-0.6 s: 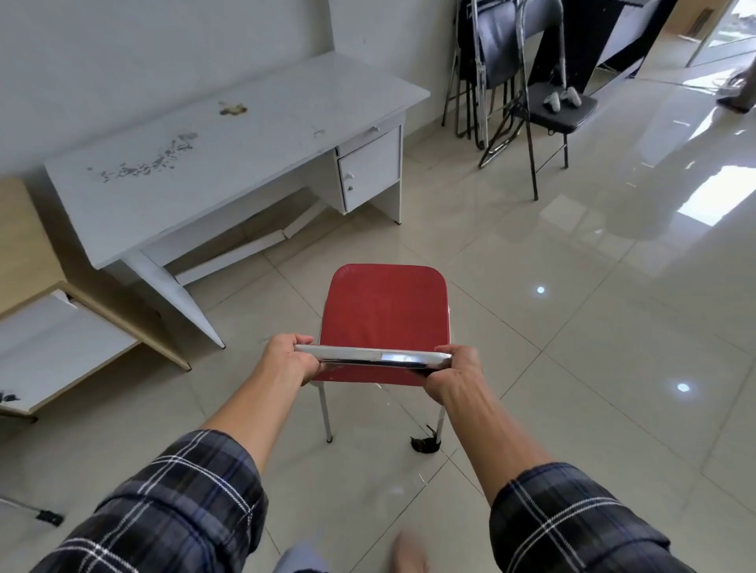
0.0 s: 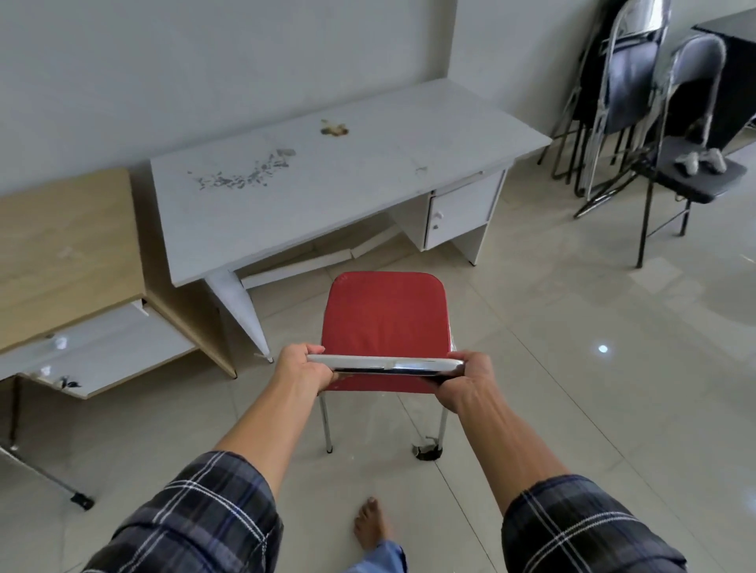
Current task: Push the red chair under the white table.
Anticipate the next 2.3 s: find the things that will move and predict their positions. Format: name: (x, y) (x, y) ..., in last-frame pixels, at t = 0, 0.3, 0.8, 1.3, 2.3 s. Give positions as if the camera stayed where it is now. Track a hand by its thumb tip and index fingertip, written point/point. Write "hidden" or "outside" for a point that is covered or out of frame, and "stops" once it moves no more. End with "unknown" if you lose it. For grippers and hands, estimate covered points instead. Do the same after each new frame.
red chair with metal frame: (385, 344) (355, 299) (345, 243) (344, 216) (343, 214)
left hand: (328, 361)/(319, 355) (307, 315)/(294, 311) (306, 260)/(297, 261) (308, 227)/(301, 236) (295, 206)/(300, 212)
right hand: (441, 369)/(442, 366) (407, 315)/(409, 317) (391, 242)/(390, 249) (380, 200)/(381, 200) (374, 184)/(375, 195)

